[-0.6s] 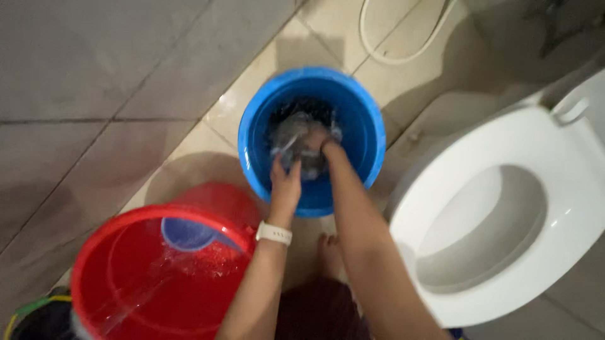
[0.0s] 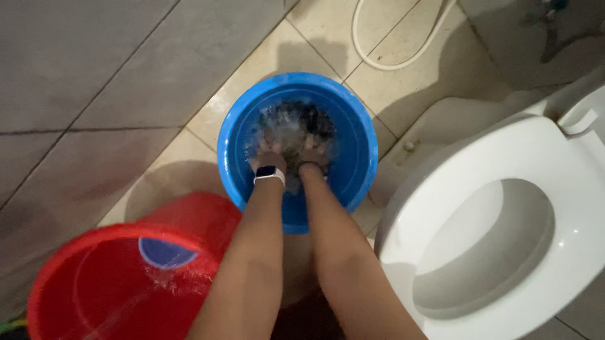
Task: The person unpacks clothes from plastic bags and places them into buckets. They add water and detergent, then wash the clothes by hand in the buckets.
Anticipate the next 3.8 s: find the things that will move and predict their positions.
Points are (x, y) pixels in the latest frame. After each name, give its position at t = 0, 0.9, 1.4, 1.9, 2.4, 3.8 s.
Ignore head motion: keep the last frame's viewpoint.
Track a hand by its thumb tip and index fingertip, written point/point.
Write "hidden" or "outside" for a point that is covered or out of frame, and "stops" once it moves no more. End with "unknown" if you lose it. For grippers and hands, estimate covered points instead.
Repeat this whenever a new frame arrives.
bundle of wet olive, white and black clothes: (294, 137) (294, 134) (292, 150) (293, 146) (289, 154) (296, 150)
left hand: (278, 154)/(277, 129) (282, 149)/(277, 127) (272, 141)/(267, 154) (282, 156)/(283, 128) (292, 152)/(274, 139) (284, 177)/(271, 142)
right hand: (295, 163)/(302, 139) (286, 147)/(301, 130) (306, 163)/(318, 156) (301, 164)/(311, 133) (315, 160)/(319, 156) (320, 180)/(318, 148)

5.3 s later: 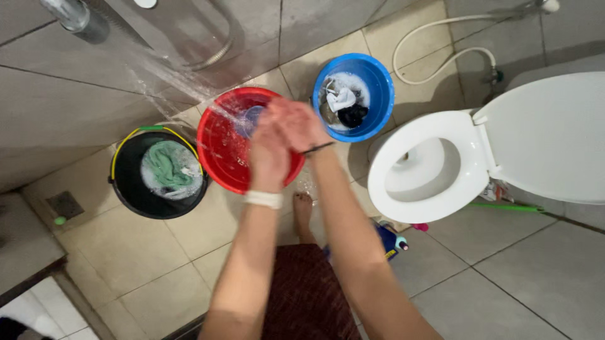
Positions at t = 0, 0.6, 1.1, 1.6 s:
light blue plastic water dipper: (250, 122) (250, 122) (250, 122) (259, 135)
left hand: (266, 124)/(273, 110) (238, 221)/(240, 215) (207, 225)/(209, 221) (209, 161)/(210, 150)
right hand: (290, 113)/(277, 107) (276, 152)/(275, 147) (251, 145)/(245, 148) (243, 137)/(239, 141)

